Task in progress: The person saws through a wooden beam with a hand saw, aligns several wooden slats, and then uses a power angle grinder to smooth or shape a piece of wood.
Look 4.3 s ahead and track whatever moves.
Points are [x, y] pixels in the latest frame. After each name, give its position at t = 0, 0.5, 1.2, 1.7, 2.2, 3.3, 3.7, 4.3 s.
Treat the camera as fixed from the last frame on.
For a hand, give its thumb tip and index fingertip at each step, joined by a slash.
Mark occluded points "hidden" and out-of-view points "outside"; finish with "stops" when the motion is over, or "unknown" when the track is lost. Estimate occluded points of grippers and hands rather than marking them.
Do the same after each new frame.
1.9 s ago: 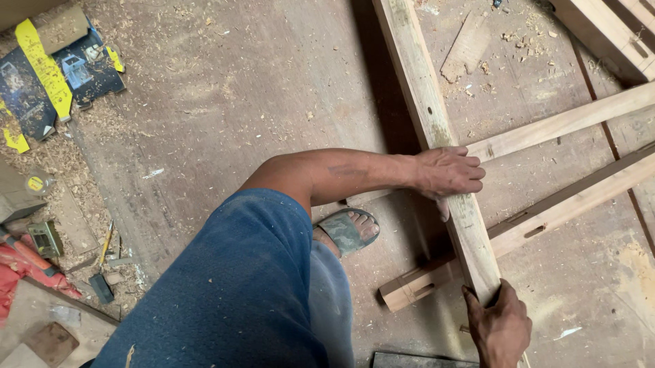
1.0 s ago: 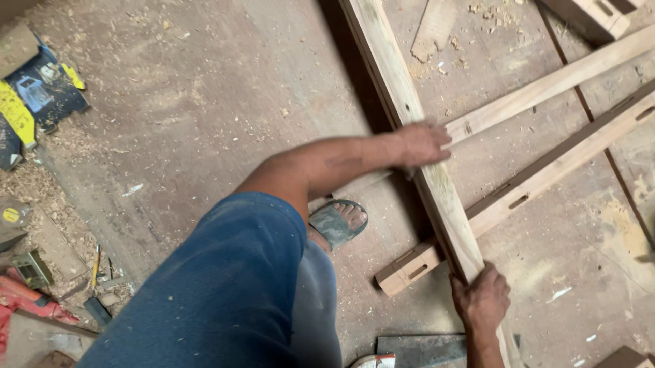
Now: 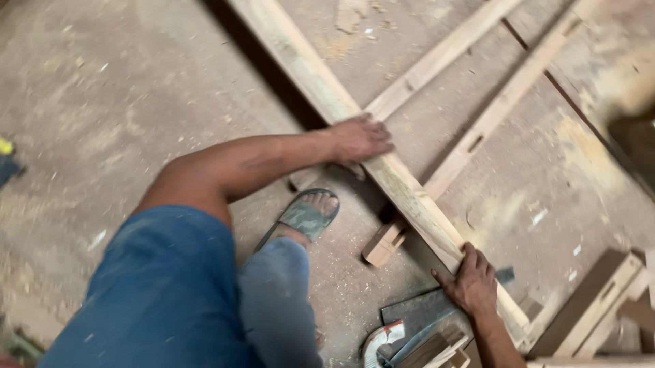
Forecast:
long pale wooden beam: [360, 133] [358, 138] [370, 148] [376, 155] stops
left hand: [360, 177]/[394, 146] [352, 162]/[379, 129] [349, 161]/[377, 129] [341, 159]/[370, 128] [344, 160]/[373, 130] [342, 159]/[366, 126] stops

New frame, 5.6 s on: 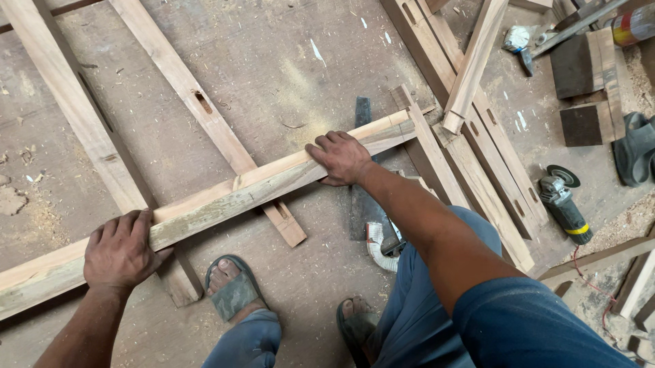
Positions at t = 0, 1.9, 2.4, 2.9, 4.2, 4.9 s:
long pale wooden beam: [166, 225] hidden [281, 222] hidden [368, 185] [325, 197]

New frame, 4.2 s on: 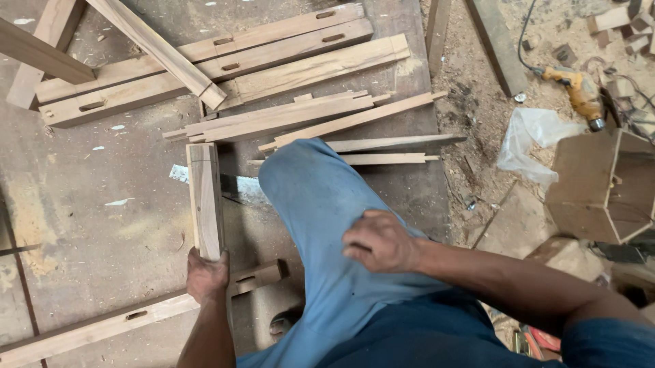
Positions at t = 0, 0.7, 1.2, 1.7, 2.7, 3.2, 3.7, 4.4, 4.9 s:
long pale wooden beam: [210, 245] [217, 277] [208, 252] [204, 283] [267, 181] stops
green angle grinder with yellow band: hidden hidden hidden hidden [268, 150] [279, 146] [282, 139] stops
left hand: [226, 251]/[192, 249] [225, 253]/[190, 252] [228, 260]/[192, 260] [245, 224]/[209, 225] [262, 154]/[278, 148] [273, 153]/[287, 149] [275, 150]/[289, 147] [275, 150]/[279, 144] [277, 148]/[283, 143]
right hand: [343, 248]/[350, 238] [373, 17]/[375, 2] unknown

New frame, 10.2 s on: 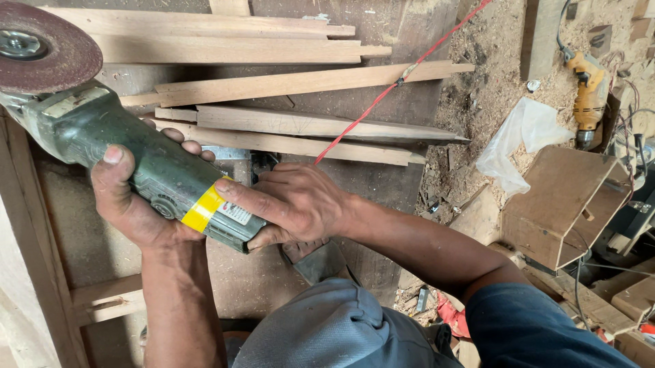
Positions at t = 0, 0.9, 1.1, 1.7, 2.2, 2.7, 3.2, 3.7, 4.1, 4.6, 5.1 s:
green angle grinder with yellow band: [121, 144] [117, 155] [130, 149] [135, 154] [145, 156] [165, 158] [170, 164] [183, 163] [179, 161] [114, 161] [163, 128]
left hand: [117, 153]/[150, 132] [126, 150]/[154, 122] [115, 150]/[149, 124] [115, 155]/[159, 125] [125, 147]/[177, 125] [151, 157]/[199, 130] [150, 178]/[190, 130] [160, 186]/[203, 123] [156, 179]/[196, 121] [108, 186]/[150, 149] [169, 110]/[129, 106]
right hand: [252, 256]/[223, 186] [257, 250]/[231, 186] [252, 246]/[221, 180] [257, 237]/[216, 166] [247, 236]/[214, 174] [259, 244]/[229, 187] [250, 267]/[226, 220] [254, 268]/[229, 229] [254, 252]/[236, 218] [244, 270]/[213, 206] [290, 192]/[270, 142]

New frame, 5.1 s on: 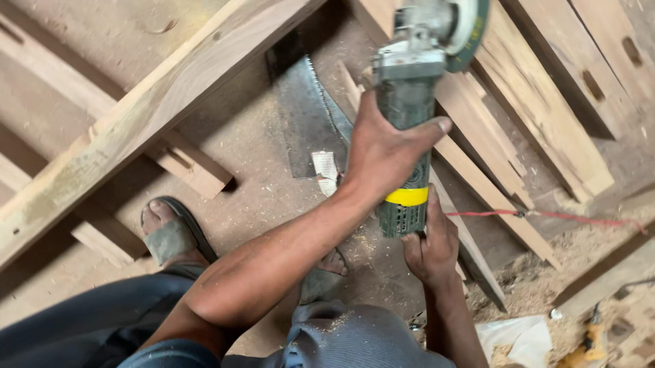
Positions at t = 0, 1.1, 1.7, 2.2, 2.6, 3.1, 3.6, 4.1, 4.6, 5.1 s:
green angle grinder with yellow band: [406, 118] [418, 125] [393, 122] [401, 111] [405, 118] [373, 94] [386, 111] [384, 110] [379, 96] [392, 96]
hand saw with white handle: [304, 118] [304, 118] [304, 118] [304, 118] [304, 118] [351, 170] [307, 114] [313, 124] stops
metal try square: [339, 121] hidden hidden hidden hidden hidden [351, 223] [378, 245] [407, 269] [499, 236]
left hand: [453, 125]/[420, 93] [401, 124]/[411, 125] [402, 118]/[413, 116] [427, 121]/[414, 99] [425, 112]/[419, 98] [357, 61]/[367, 67] [371, 74]/[379, 80] [378, 78]/[397, 83] [379, 68]/[388, 67] [402, 81]/[390, 65]
right hand: [405, 228]/[436, 189] [382, 260]/[432, 203] [386, 256]/[444, 187] [377, 197]/[436, 144] [378, 195]/[418, 158] [383, 214]/[386, 202] [356, 217]/[360, 193] [354, 209]/[371, 181] [422, 294]/[424, 286] [448, 261]/[438, 264]

